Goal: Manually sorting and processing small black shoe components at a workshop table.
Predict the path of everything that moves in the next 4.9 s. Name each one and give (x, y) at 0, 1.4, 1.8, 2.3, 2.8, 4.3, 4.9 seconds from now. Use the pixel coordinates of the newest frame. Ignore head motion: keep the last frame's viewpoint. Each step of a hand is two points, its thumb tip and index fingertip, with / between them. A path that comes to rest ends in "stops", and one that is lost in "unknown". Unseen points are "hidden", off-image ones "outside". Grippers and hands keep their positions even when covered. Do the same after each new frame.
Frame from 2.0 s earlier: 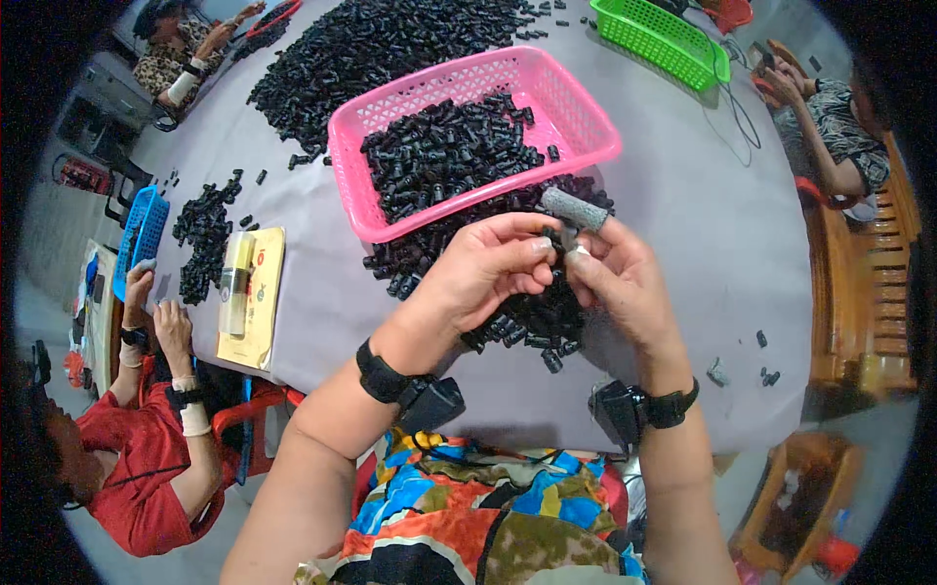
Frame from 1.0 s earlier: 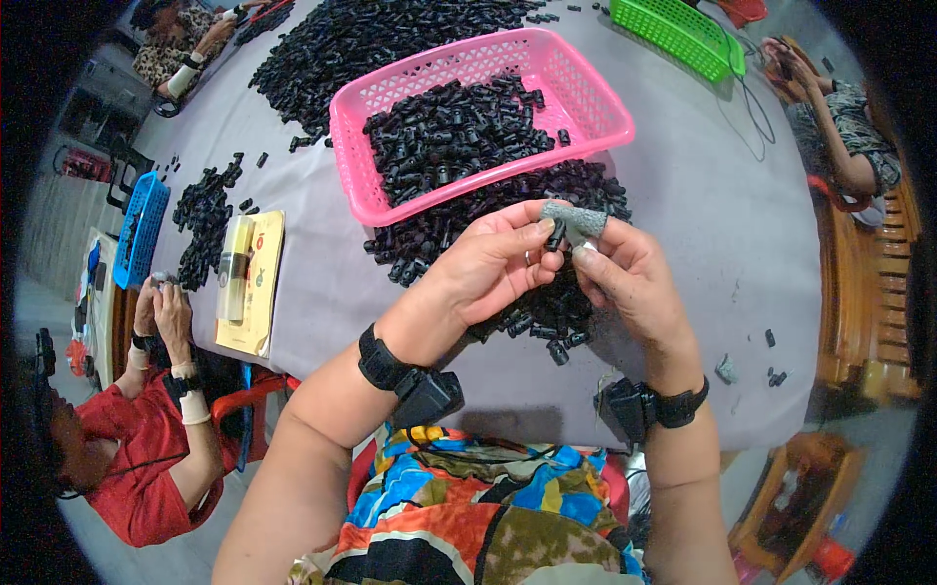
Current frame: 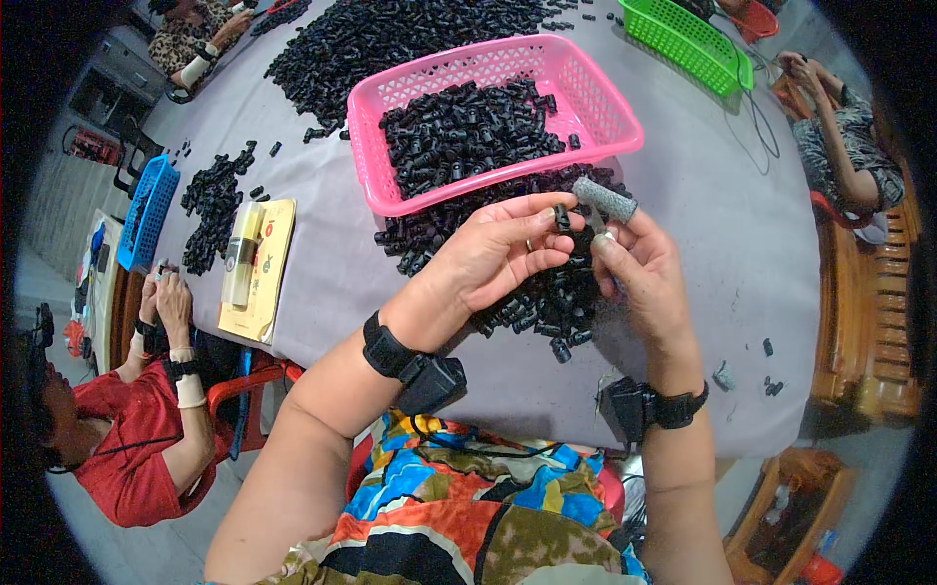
small trimming knife with white-wrapped handle: (605, 238) (591, 250) (589, 255) (586, 261) (586, 263) (593, 258) (624, 236)
small black plastic shoe component: (562, 219) (560, 236) (558, 234) (562, 230) (564, 229) (561, 238) (571, 240)
left hand: (547, 211)/(568, 198) (551, 223)/(580, 205) (554, 220)/(578, 201) (555, 210)/(584, 202) (558, 215)/(581, 199) (557, 223)/(584, 206) (563, 230)/(587, 209)
right hand: (598, 241)/(589, 196) (583, 256)/(569, 216) (578, 260)/(566, 213) (578, 267)/(563, 217) (580, 266)/(561, 221) (584, 266)/(566, 217) (615, 236)/(598, 199)

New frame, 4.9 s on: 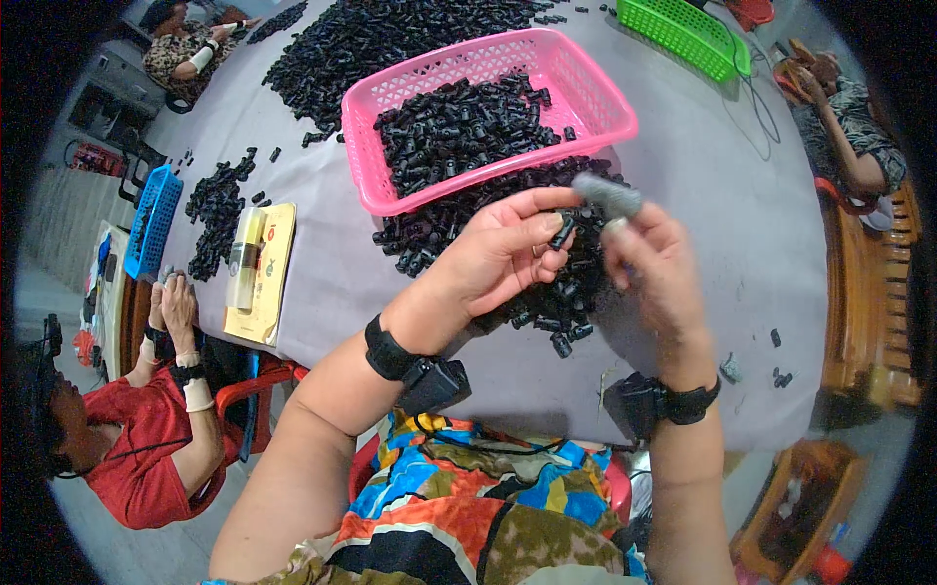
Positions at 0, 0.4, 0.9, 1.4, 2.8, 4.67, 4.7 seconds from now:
small trimming knife with white-wrapped handle: (616, 225) (666, 198) (615, 212) (578, 307) (578, 249) (593, 230) (593, 230)
small black plastic shoe component: hidden hidden hidden (525, 188) (547, 211) stops
left hand: (554, 221)/(578, 199) (493, 156)/(501, 122) (542, 234)/(558, 215) (520, 180)/(532, 170) (530, 199)/(553, 186) (538, 207)/(560, 193) (537, 205)/(560, 191)
right hand: (607, 225)/(588, 188) (653, 197)/(652, 175) (608, 219)/(604, 188) (574, 314)/(551, 296) (565, 259)/(562, 205) (579, 233)/(573, 195) (579, 234)/(574, 195)

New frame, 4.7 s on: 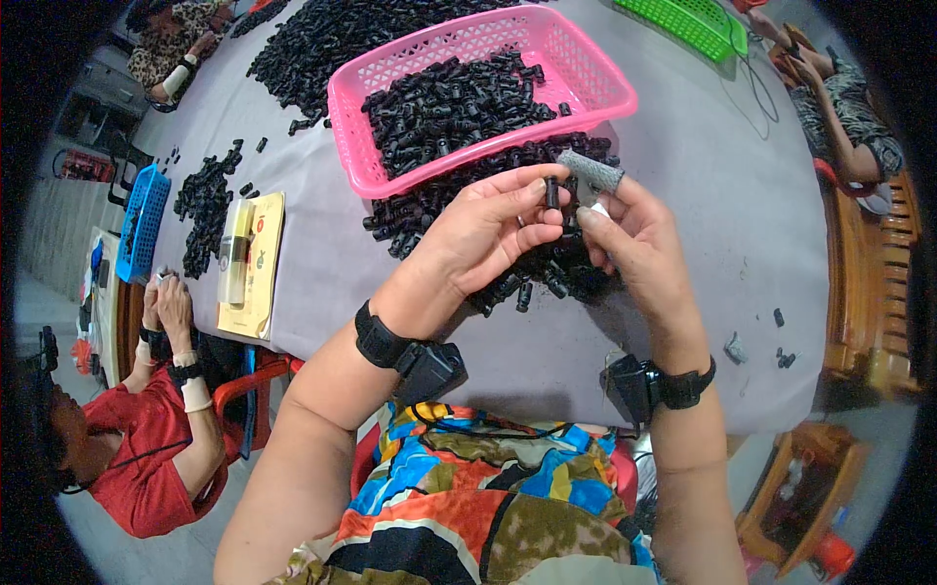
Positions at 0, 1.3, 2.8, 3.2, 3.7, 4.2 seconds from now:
small trimming knife with white-wrapped handle: (597, 209) (588, 230) (588, 231) (591, 234) (639, 192) (623, 191)
small black plastic shoe component: (552, 193) (556, 209) (555, 215) (560, 219) hidden hidden
left hand: (539, 184)/(561, 170) (547, 194)/(570, 167) (545, 203)/(574, 170) (554, 201)/(577, 170) (456, 114)/(449, 76) (546, 251)/(547, 226)
right hand: (583, 213)/(576, 173) (581, 238)/(560, 211) (581, 239)/(553, 208) (582, 240)/(554, 205) (626, 199)/(609, 163) (611, 193)/(599, 168)

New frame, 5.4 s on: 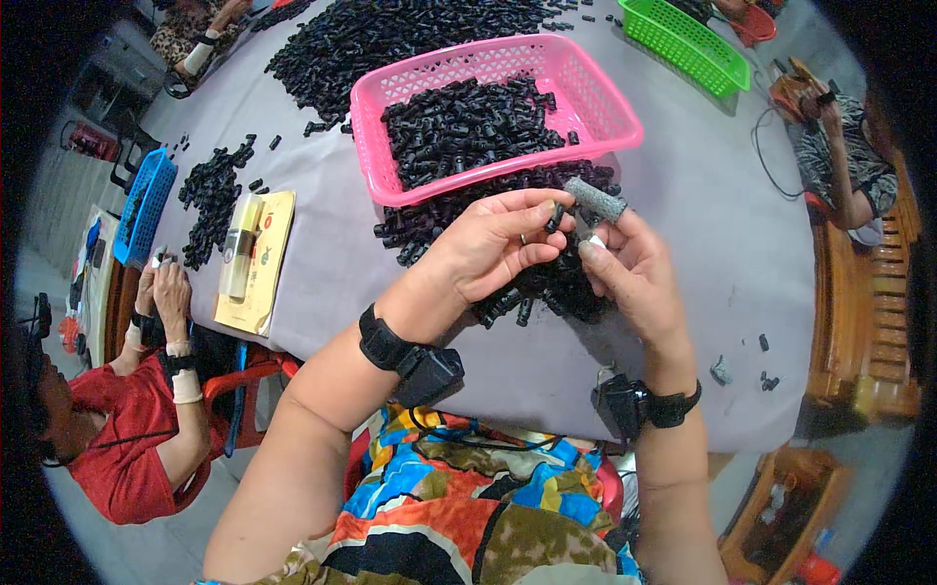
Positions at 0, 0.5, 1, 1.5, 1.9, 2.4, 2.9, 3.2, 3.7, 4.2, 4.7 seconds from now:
small trimming knife with white-wrapped handle: (594, 241) (590, 248) (579, 256) stops
left hand: (543, 203)/(565, 198) (539, 203)/(560, 194) (547, 206)/(564, 197) (547, 213)/(567, 200) (550, 217)/(567, 199) stops
right hand: (587, 248)/(583, 196) (580, 255)/(579, 197) (571, 262)/(565, 210) (575, 261)/(564, 215) (577, 260)/(562, 216) (581, 255)/(563, 217) (581, 256)/(560, 218) (585, 260)/(566, 221) (583, 264)/(563, 223) (582, 256)/(564, 219) (584, 253)/(561, 225)

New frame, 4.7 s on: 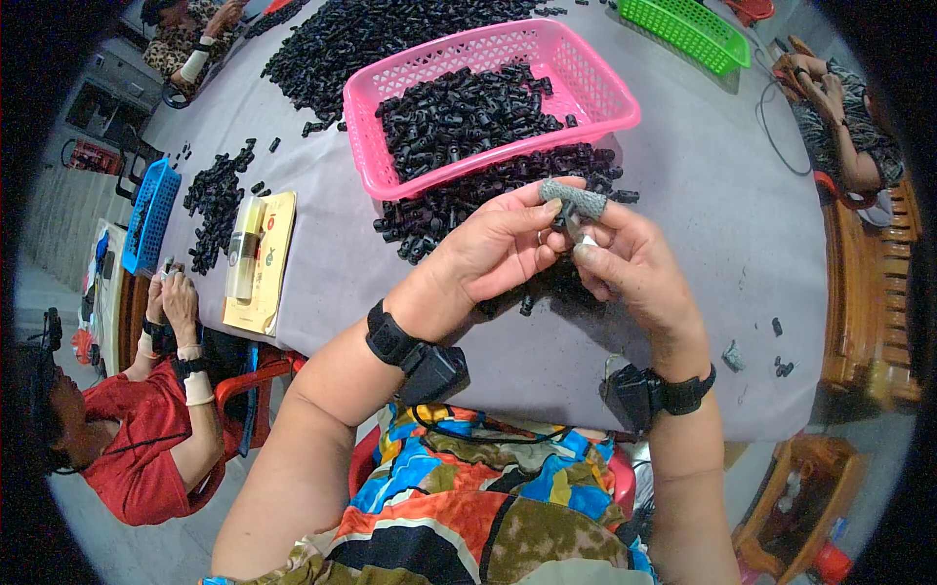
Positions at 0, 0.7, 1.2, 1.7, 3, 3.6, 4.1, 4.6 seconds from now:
small trimming knife with white-wrapped handle: (586, 240) (615, 207) (611, 209) (609, 210) (606, 211) (606, 214) (606, 230) (589, 252)
small black plastic shoe component: hidden hidden hidden (559, 204) (559, 201) (556, 208) (555, 198) (572, 220)
left hand: (554, 203)/(580, 182) (534, 203)/(548, 185) (545, 229)/(555, 210) (551, 209)/(554, 196) (543, 198)/(560, 184) (545, 198)/(566, 187) (542, 191)/(564, 180) (555, 208)/(575, 200)
right hand: (583, 238)/(559, 211) (608, 199)/(596, 180) (603, 201)/(589, 185) (599, 206)/(587, 191) (598, 206)/(586, 192) (599, 209)/(587, 196) (597, 230)/(589, 193) (582, 258)/(573, 209)

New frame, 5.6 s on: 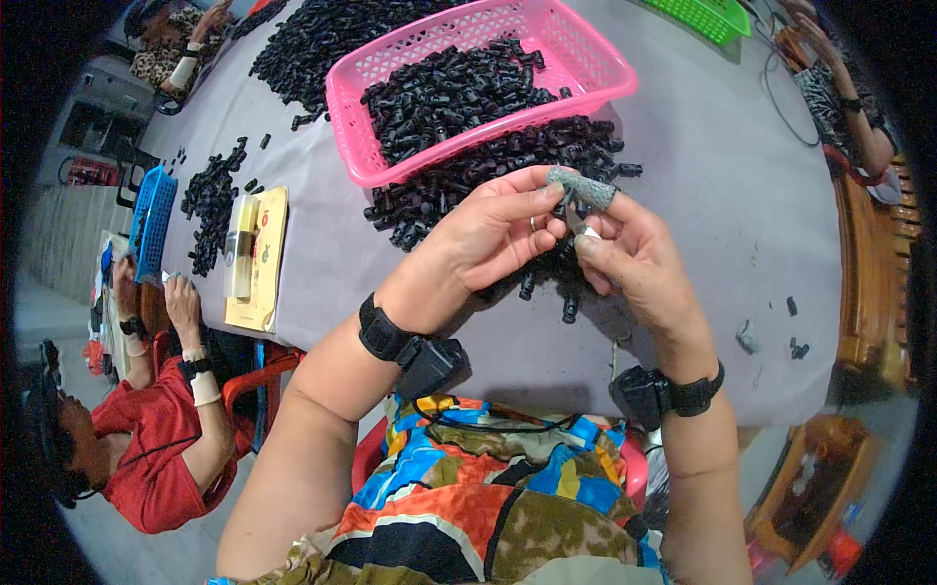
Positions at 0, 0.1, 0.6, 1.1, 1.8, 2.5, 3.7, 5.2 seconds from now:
small trimming knife with white-wrapped handle: (587, 234) (589, 232) (590, 233) (588, 236) (595, 227) (592, 231) (618, 207) (624, 206)
left hand: (549, 189)/(568, 177) (550, 188)/(569, 177) (555, 188)/(571, 180) (554, 185)/(567, 176) (551, 192)/(571, 178) (551, 191)/(577, 176) (530, 162)/(533, 128) (546, 181)/(556, 159)
right hand: (581, 240)/(565, 185) (583, 239)/(566, 185) (585, 235)/(565, 196) (584, 242)/(565, 188) (586, 233)/(565, 185) (587, 237)/(565, 185) (606, 202)/(588, 177) (616, 198)/(602, 165)

